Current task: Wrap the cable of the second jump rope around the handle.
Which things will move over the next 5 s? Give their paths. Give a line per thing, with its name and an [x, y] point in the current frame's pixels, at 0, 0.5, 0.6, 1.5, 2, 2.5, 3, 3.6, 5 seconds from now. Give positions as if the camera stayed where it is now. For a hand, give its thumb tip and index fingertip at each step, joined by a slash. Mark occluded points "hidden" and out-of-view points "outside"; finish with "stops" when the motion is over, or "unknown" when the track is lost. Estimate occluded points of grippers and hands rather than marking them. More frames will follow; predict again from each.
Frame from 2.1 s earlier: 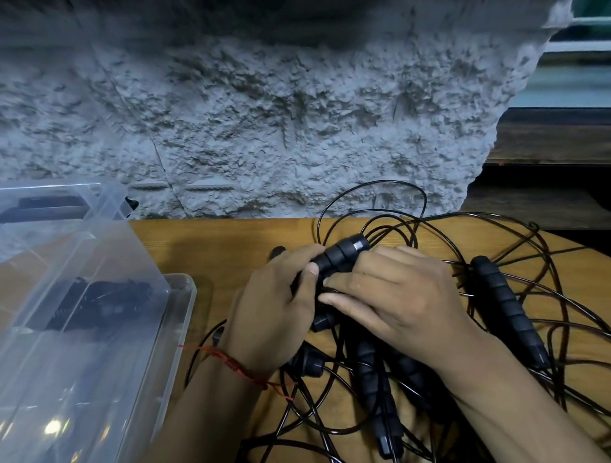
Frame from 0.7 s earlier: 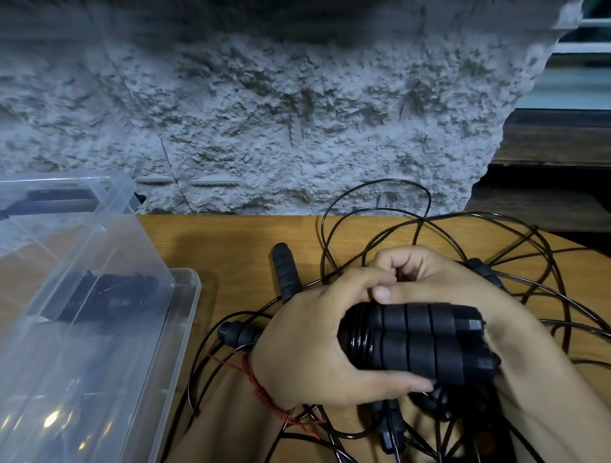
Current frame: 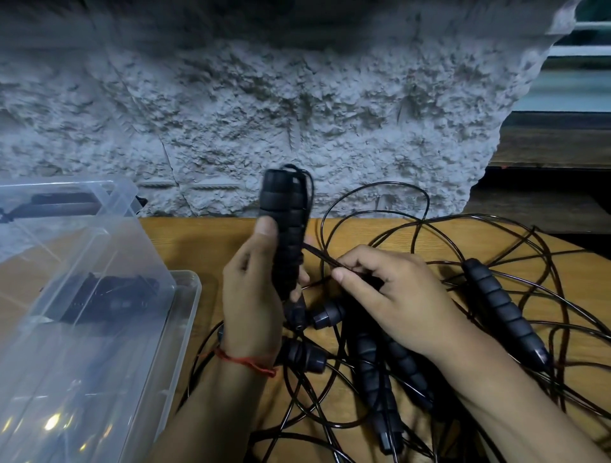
black jump rope with cable wound around its paired handles: [284, 234] [274, 233] [280, 232] [333, 269] [363, 313] [371, 312] [297, 246] [281, 237] [350, 294]
left hand: [260, 217]/[305, 236] [275, 221]/[282, 235] [294, 229]/[280, 220] [345, 279]/[340, 232] [356, 292]/[362, 279] [386, 345]/[365, 271] [297, 227]/[322, 258] [294, 227]/[295, 244] [370, 293]/[358, 277]
right hand: [337, 270]/[337, 272] [336, 273]/[339, 274] [339, 267]/[337, 264] [328, 274]/[347, 272] [375, 273]/[382, 272] [371, 279]/[370, 280] [348, 266]/[346, 272] [347, 270]/[349, 276] [356, 281]/[372, 267]

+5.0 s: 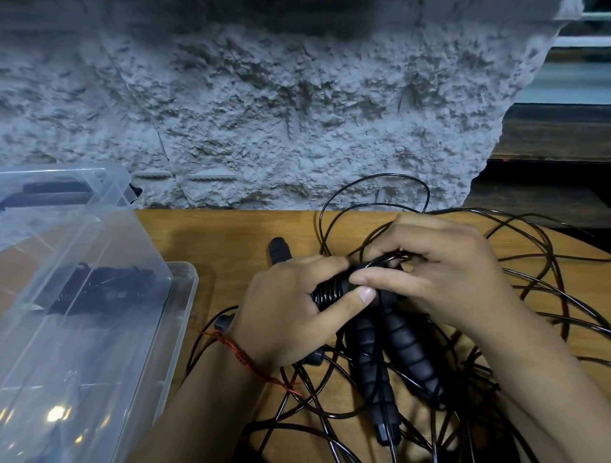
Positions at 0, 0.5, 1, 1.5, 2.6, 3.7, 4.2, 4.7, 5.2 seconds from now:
black jump rope with cable wound around its paired handles: [348, 286] [371, 313] [353, 269] [319, 242] [303, 235] [349, 289] [350, 269] [307, 243] [314, 238]
left hand: [368, 285]/[356, 269] [348, 279]/[364, 271] [315, 250]/[335, 251] [304, 226]/[333, 238] [318, 253]/[296, 212] [352, 272]/[352, 254] [318, 247]/[347, 242] [292, 219]/[326, 238] [330, 237]/[332, 236]
right hand: [354, 272]/[371, 259] [380, 265]/[373, 268] unknown

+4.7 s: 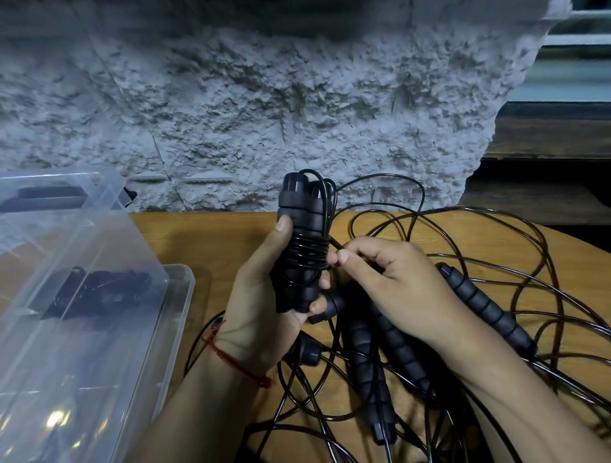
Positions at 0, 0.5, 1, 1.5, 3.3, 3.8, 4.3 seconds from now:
black jump rope with cable wound around its paired handles: [302, 244] [309, 239] [297, 234] [299, 243] [307, 255] [287, 248] [300, 254]
left hand: [286, 221]/[321, 239] [324, 238]/[327, 237] [319, 249]/[267, 199] [313, 255]/[293, 211] unknown
right hand: [342, 252]/[337, 269] [346, 241]/[358, 267] [340, 247]/[335, 253] [315, 278]/[332, 278] [355, 243]/[345, 242] [350, 263]/[329, 256] [339, 293]/[317, 276]

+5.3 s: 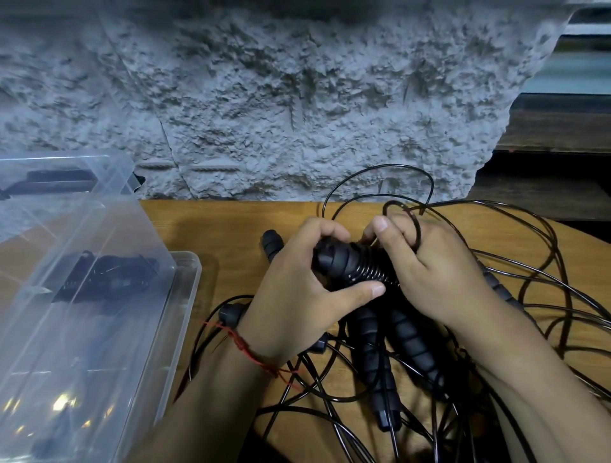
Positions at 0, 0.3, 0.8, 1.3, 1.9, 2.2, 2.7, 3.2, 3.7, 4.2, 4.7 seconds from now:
black jump rope with cable wound around its paired handles: [368, 267] [378, 264] [372, 272] [362, 281] [351, 290] [353, 302] [353, 297] [356, 297] [359, 295] [363, 301] [360, 295]
left hand: [378, 286]/[347, 241] [354, 273]/[355, 234] [353, 267]/[347, 255] [344, 287]/[339, 272] [338, 265]/[315, 293] [332, 273]/[326, 295] [341, 251]/[344, 262] [336, 267]/[338, 270] [329, 279]/[343, 273] [336, 287]/[351, 285] [324, 274]/[335, 268]
right hand: [380, 217]/[374, 246] [400, 203]/[381, 244] [396, 220]/[372, 257] [374, 236]/[373, 274] [352, 247]/[361, 280] [341, 259]/[364, 283] [344, 259]/[363, 284] [341, 271]/[344, 268] [347, 263]/[345, 274] [354, 272]/[350, 279] [357, 271]/[352, 274]

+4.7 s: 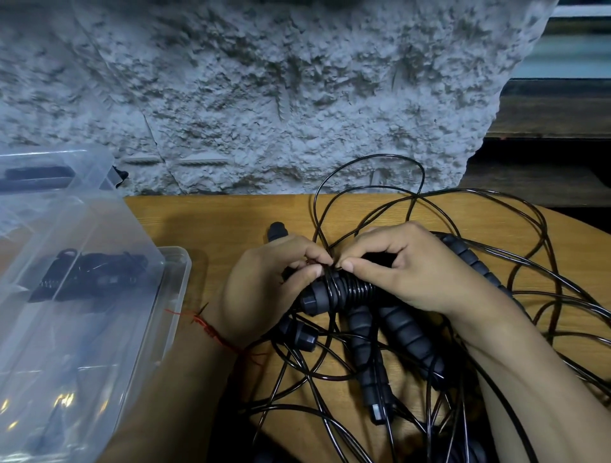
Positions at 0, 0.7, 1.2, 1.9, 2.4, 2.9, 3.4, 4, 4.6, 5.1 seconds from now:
black jump rope with cable wound around its paired handles: [349, 287] [356, 291] [363, 295] [362, 281] [349, 279] [344, 270] [354, 256] [365, 245] [353, 242] [357, 224]
left hand: [314, 267]/[324, 261] [325, 276]/[332, 277] [338, 309]/[335, 298] [336, 284]/[295, 287] unknown
right hand: [347, 264]/[342, 266] [341, 265]/[337, 256] [347, 235]/[335, 261] [339, 312]/[319, 254] [330, 285]/[329, 267] [355, 259]/[345, 258] [359, 241]/[344, 240] [367, 209]/[351, 234] [361, 203]/[333, 224] [341, 241]/[343, 200]

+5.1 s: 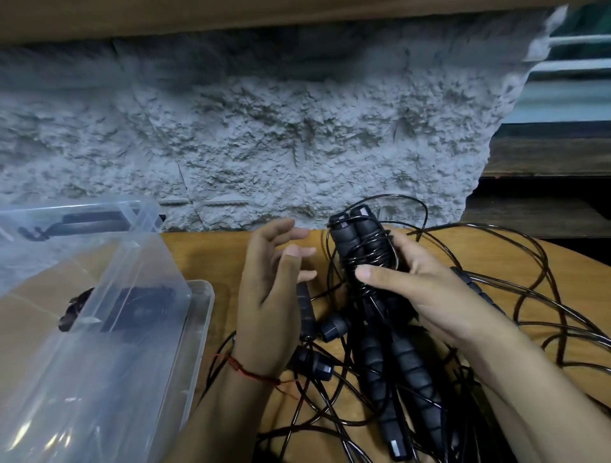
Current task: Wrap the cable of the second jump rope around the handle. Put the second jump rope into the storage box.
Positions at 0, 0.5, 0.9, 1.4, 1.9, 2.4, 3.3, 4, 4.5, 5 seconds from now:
black jump rope with cable wound around its paired handles: [368, 260] [375, 201] [363, 194] hidden hidden outside [57, 365] [76, 331] stops
left hand: [291, 247]/[293, 227] [316, 203]/[353, 191] [337, 288]/[353, 191] unknown
right hand: [353, 276]/[354, 238] [355, 200]/[362, 158] unknown

